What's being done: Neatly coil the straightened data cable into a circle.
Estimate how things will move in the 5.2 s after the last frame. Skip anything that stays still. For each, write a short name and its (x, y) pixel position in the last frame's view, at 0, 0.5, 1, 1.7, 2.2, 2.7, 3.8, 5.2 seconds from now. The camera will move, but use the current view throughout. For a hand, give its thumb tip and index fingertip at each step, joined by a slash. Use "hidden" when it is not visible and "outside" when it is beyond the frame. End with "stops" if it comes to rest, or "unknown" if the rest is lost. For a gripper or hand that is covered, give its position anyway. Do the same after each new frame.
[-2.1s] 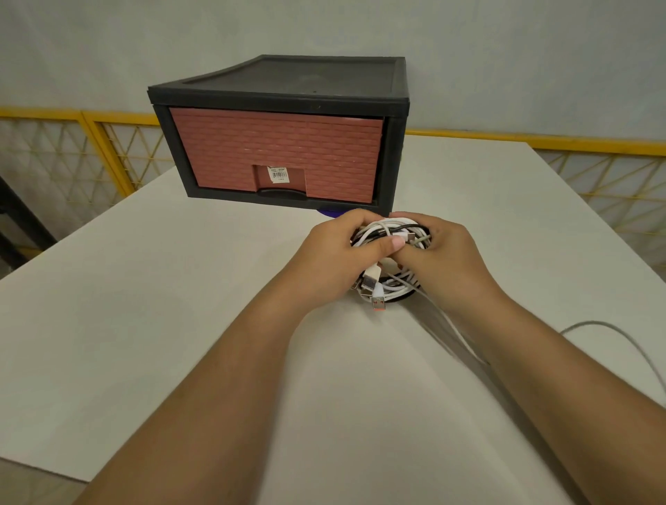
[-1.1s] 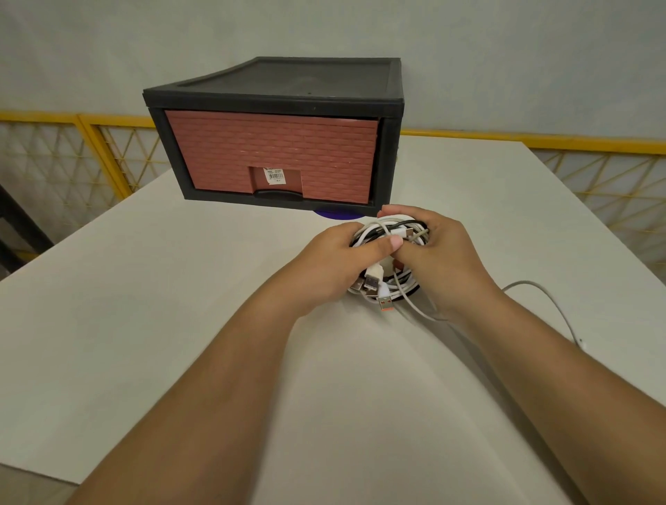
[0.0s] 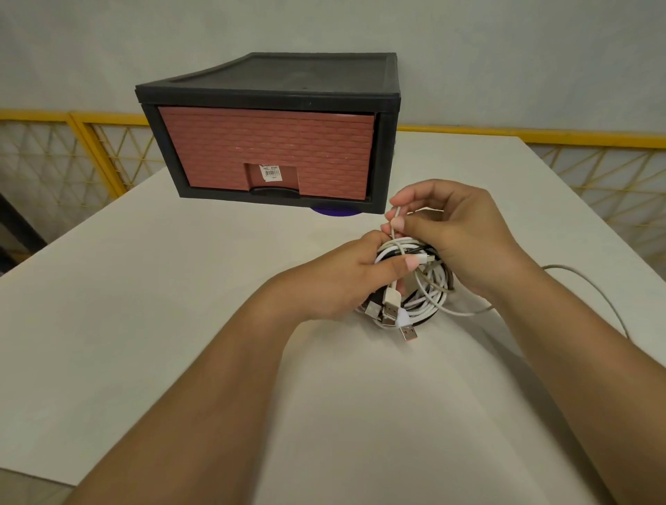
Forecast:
coiled bundle of white and black data cables: (408, 282) (377, 253) (338, 239) (355, 240) (340, 217) (335, 219) (375, 258) (379, 256)
left hand: (417, 255)/(413, 254) (383, 217)/(377, 224) (337, 203)/(327, 210) (361, 208)/(354, 211) (328, 186)/(334, 192) (338, 191)/(346, 194) (373, 243)/(372, 237) (374, 237)/(385, 217)
right hand: (394, 222)/(391, 205) (412, 212)/(404, 153) (458, 189)/(460, 199) (421, 175)/(406, 206) (395, 192)/(376, 231) (389, 204)/(352, 227) (379, 259)/(366, 258) (396, 239)/(369, 247)

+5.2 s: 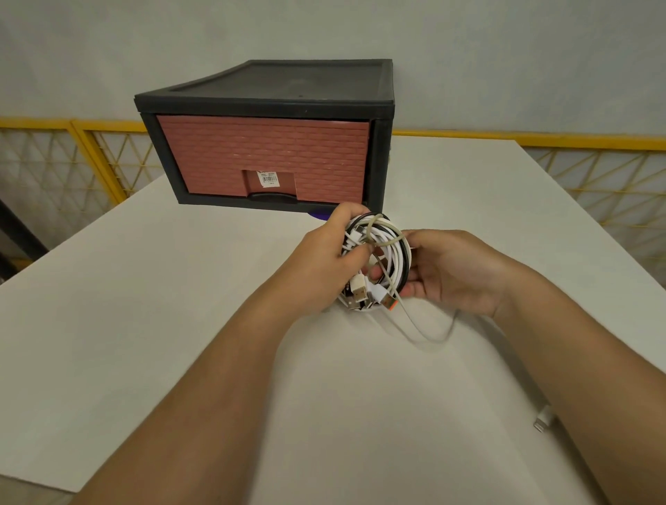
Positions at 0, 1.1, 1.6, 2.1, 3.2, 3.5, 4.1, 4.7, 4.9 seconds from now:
coiled bundle of white and black data cables: (375, 261) (366, 267) (351, 260) (325, 232) (354, 243) (367, 263) (371, 277) (352, 261) (347, 257)
left hand: (369, 242)/(379, 222) (371, 253)/(391, 218) (359, 240)/(371, 212) (323, 208)/(322, 181) (362, 241)/(355, 202) (374, 251)/(356, 227) (373, 247)/(353, 235) (354, 249)/(353, 240) (340, 247)/(348, 241)
right hand: (392, 244)/(364, 252) (412, 227)/(415, 232) (431, 199)/(442, 218) (356, 252)/(352, 265) (385, 234)/(364, 228) (392, 238)/(368, 233) (383, 278)/(364, 261) (433, 227)/(426, 222) (437, 216)/(430, 217)

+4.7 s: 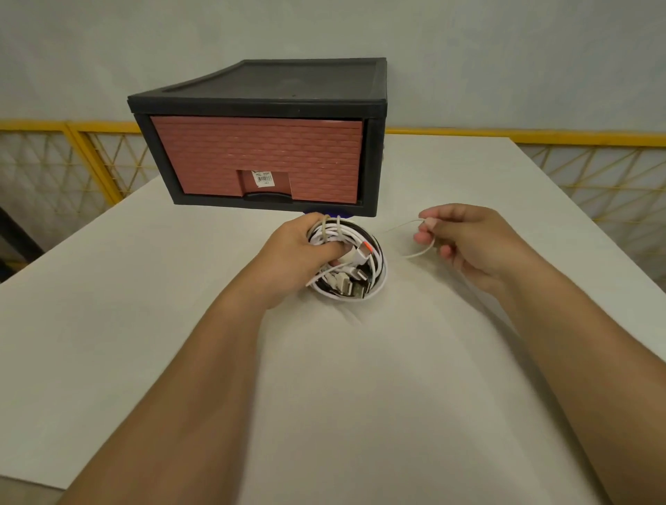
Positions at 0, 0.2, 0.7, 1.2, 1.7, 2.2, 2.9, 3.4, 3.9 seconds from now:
coiled bundle of white and black data cables: (347, 259) (342, 255) (324, 245) (331, 245) (329, 235) (338, 243) (341, 236) (353, 253) (361, 242)
left hand: (348, 247)/(347, 239) (334, 246)/(342, 240) (331, 212)/(319, 226) (342, 214)/(332, 218) (355, 219)/(322, 204) (358, 228)/(329, 207) (352, 235)/(333, 207) (360, 255)/(358, 232) (361, 227)/(352, 242)
right hand: (427, 224)/(419, 220) (429, 214)/(423, 215) (428, 192)/(415, 186) (392, 241)/(387, 248) (373, 229)/(369, 237) (350, 239)/(347, 244) (390, 211)/(383, 221) (369, 260)/(350, 248) (374, 242)/(357, 245)

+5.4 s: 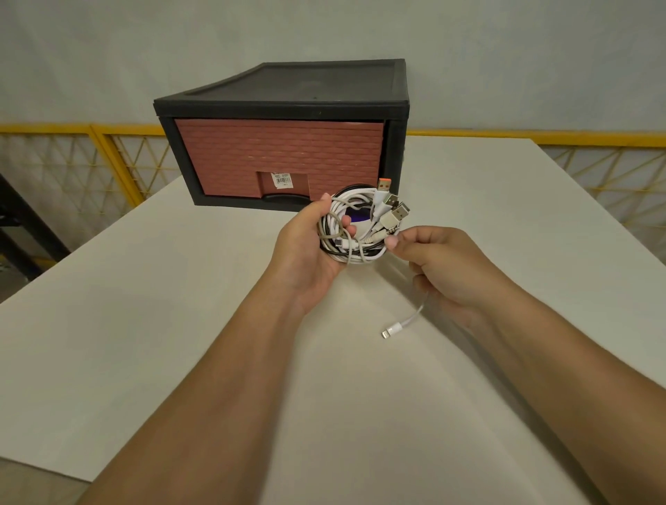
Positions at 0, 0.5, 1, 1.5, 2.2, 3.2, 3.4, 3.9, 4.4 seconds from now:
coiled bundle of white and black data cables: (359, 225) (357, 225) (355, 224) (351, 211) (380, 229) (390, 231) (368, 220) (339, 219) (390, 258)
left hand: (332, 200)/(347, 205) (327, 199)/(348, 207) (324, 205)/(344, 206) (322, 195)/(336, 194) (372, 208)/(372, 216) (379, 208)/(383, 211) (353, 198)/(359, 209) (319, 198)/(324, 206) (385, 232)/(390, 223)
right hand: (384, 240)/(386, 248) (380, 247)/(397, 199) (375, 246)/(373, 239) (398, 223)/(419, 217) (410, 239)/(395, 228) (430, 241)/(413, 257) (430, 236)/(411, 246) (388, 236)/(389, 253) (391, 221)/(387, 237)

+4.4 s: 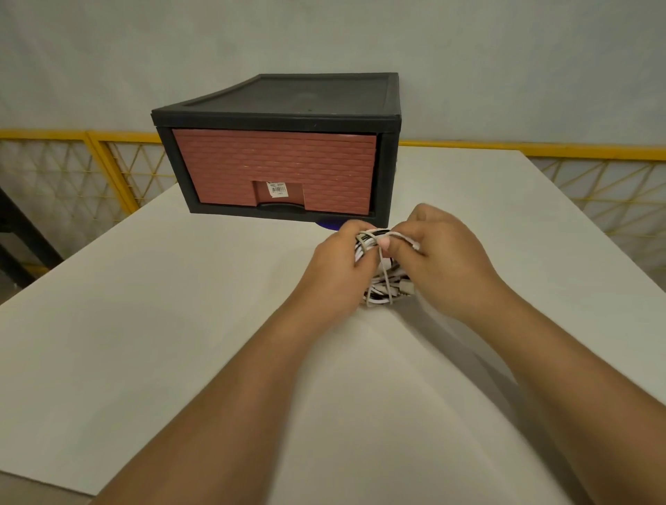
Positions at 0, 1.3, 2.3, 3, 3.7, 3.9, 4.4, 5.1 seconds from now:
coiled bundle of white and black data cables: (382, 267) (393, 269) (366, 230) (377, 255) (370, 261) (371, 259) (380, 264) (385, 261)
left hand: (377, 241)/(382, 232) (406, 279)/(399, 231) (357, 214)/(369, 219) (399, 279)/(381, 234) (394, 279)/(362, 246) (397, 276)/(359, 245) (402, 288)/(372, 246) (407, 278)/(391, 239)
right hand: (383, 231)/(379, 247) (389, 270)/(370, 238) (417, 220)/(421, 218) (408, 217)/(406, 202) (390, 243)/(392, 231) (391, 234)/(388, 229) (406, 245)/(399, 245) (423, 225)/(413, 212)

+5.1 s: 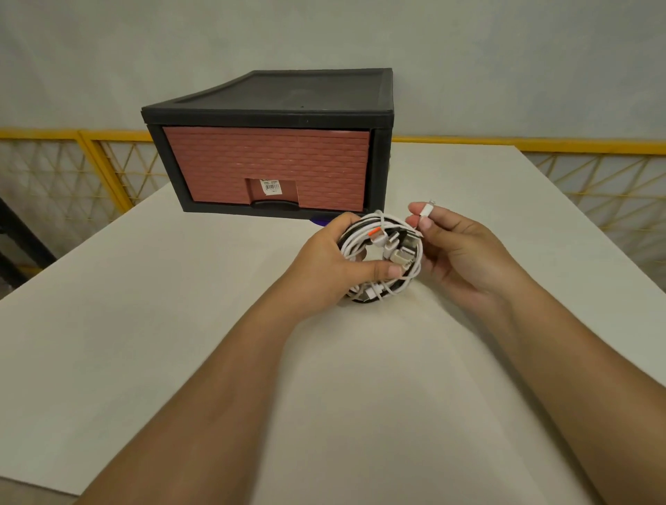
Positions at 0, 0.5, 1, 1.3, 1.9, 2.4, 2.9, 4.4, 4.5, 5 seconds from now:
coiled bundle of white and black data cables: (379, 257) (365, 244) (356, 251) (351, 248) (355, 249) (360, 257) (354, 261) (388, 217) (385, 215) (378, 231)
left hand: (400, 274)/(384, 236) (368, 224)/(362, 226) (362, 227)/(371, 245) (358, 226)/(364, 241) (362, 233)/(366, 238) (369, 243)/(371, 242) (366, 247)/(366, 250) (374, 237)/(356, 206) (369, 235)/(350, 205) (367, 232)/(356, 215)
right hand: (416, 221)/(406, 208) (407, 212)/(413, 195) (391, 225)/(375, 216) (384, 230)/(370, 215) (393, 227)/(379, 214) (389, 236)/(379, 237) (375, 236)/(368, 235) (372, 245)/(406, 194) (367, 248)/(402, 190) (388, 227)/(396, 210)

